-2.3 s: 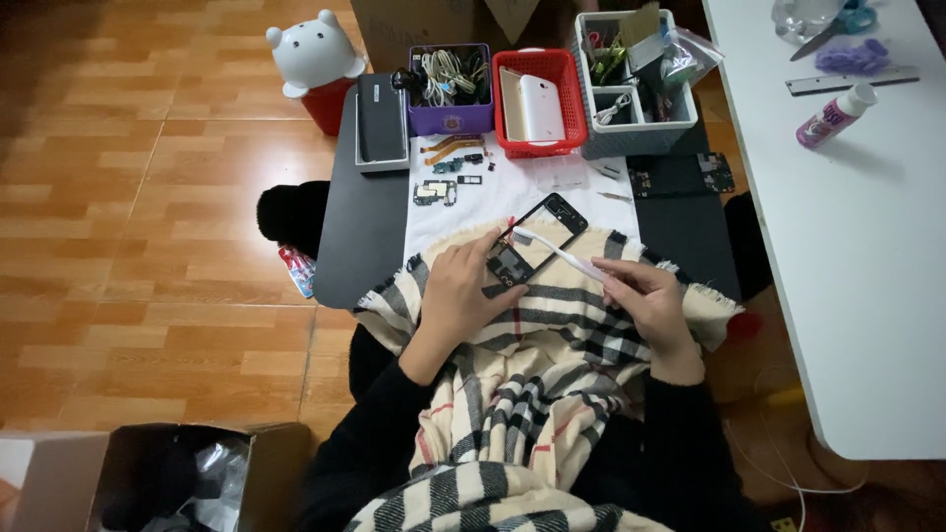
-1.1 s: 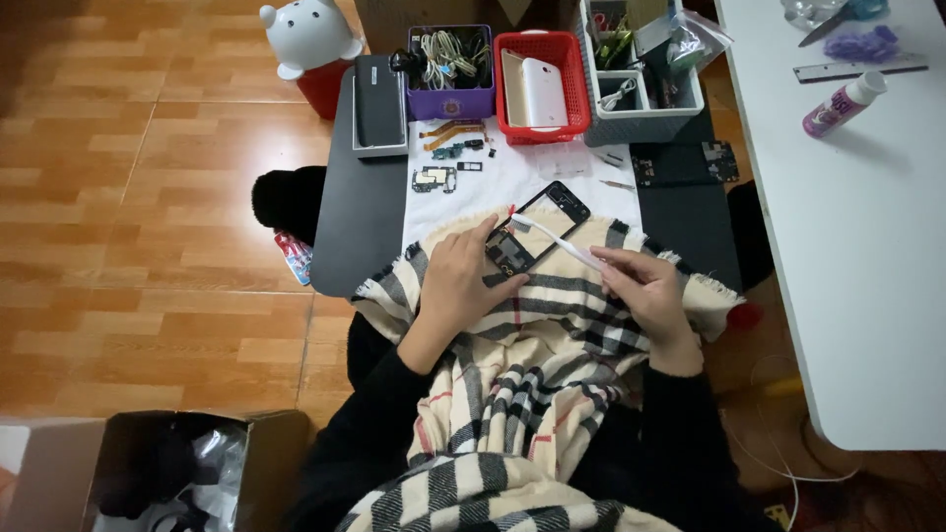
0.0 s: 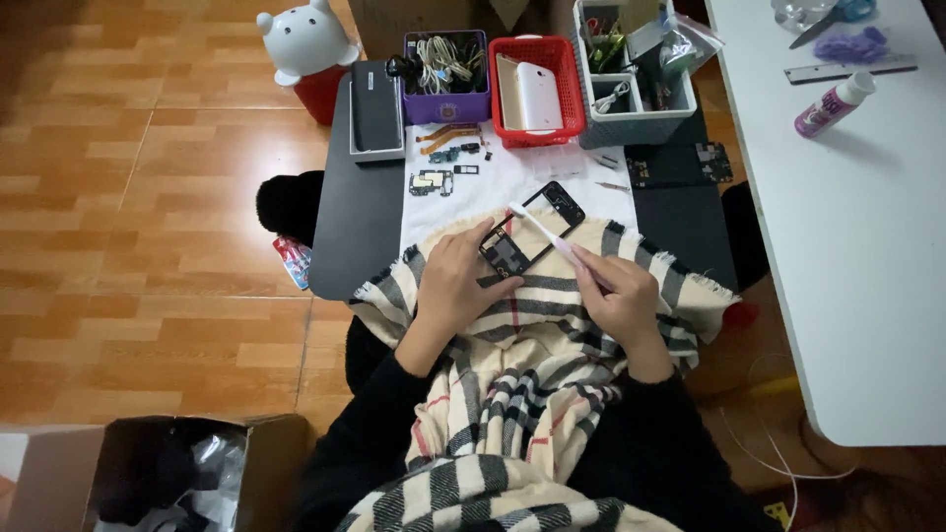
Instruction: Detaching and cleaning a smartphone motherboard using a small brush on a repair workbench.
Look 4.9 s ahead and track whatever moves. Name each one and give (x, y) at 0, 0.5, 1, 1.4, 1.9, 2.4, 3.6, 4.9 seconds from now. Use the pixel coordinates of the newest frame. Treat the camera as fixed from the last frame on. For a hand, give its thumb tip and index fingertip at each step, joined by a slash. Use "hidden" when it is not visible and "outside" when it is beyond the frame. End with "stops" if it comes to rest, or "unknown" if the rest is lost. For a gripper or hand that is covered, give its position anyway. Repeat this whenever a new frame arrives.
pink and white toothbrush: (560, 244) (576, 231) (577, 225) (571, 229) (566, 236) (564, 242) stops
right hand: (581, 264)/(572, 249) (589, 257)/(583, 236) (592, 251)/(584, 231) (586, 249)/(577, 230) (583, 257)/(574, 239) stops

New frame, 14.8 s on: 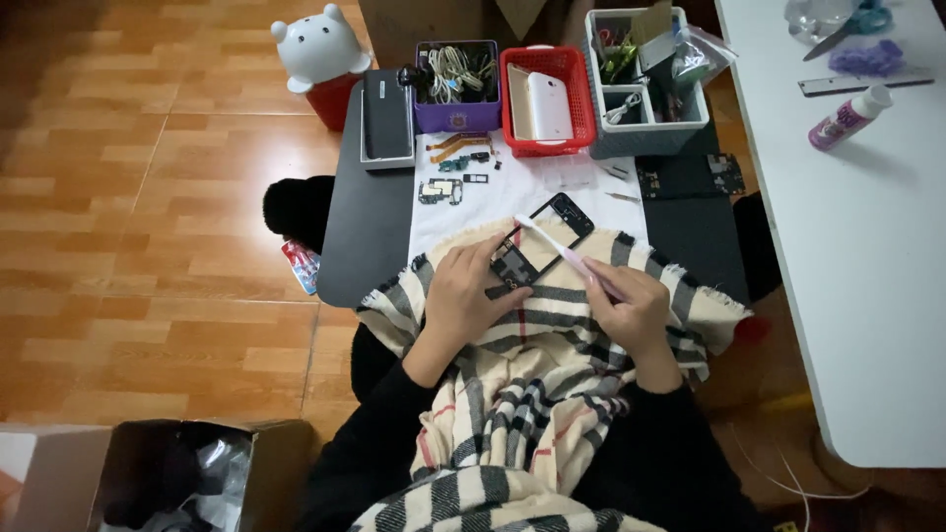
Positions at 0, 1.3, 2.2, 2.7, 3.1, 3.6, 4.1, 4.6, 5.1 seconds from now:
pink and white toothbrush: (571, 257) (576, 258) (580, 256) (548, 276) (548, 276) (547, 279) (545, 290) stops
right hand: (591, 274)/(585, 259) (593, 274)/(586, 262) (593, 272)/(588, 260) (566, 292)/(560, 285) (569, 290)/(560, 282) (566, 293)/(558, 282) (566, 300)/(557, 290) stops

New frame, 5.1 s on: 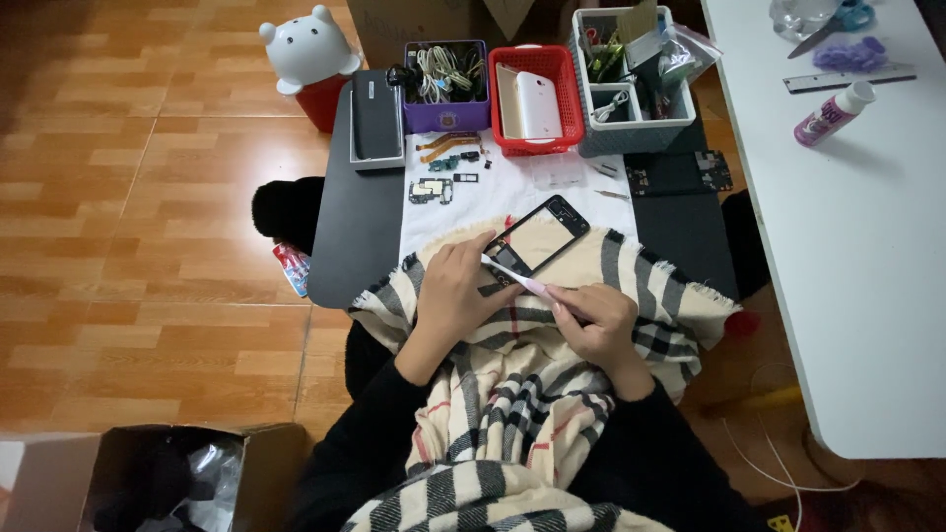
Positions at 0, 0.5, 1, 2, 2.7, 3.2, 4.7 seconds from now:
pink and white toothbrush: (535, 287) (535, 286) (535, 287) (543, 294) (546, 295) (560, 303) (622, 281)
right hand: (557, 298)/(547, 287) (556, 298)/(547, 288) (555, 297)/(546, 287) (568, 308)/(560, 300) (572, 306)/(563, 297) (589, 310)/(579, 301) (639, 295)/(633, 285)

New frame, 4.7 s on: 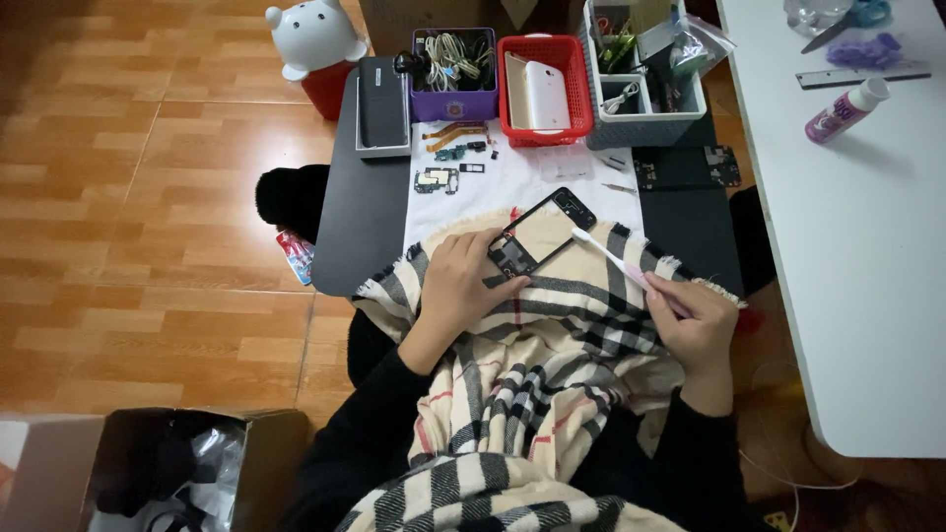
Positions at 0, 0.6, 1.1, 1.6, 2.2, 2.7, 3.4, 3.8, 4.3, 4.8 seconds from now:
pink and white toothbrush: (631, 272) (612, 253) stops
right hand: (648, 287)/(643, 277) (629, 270)/(625, 255) stops

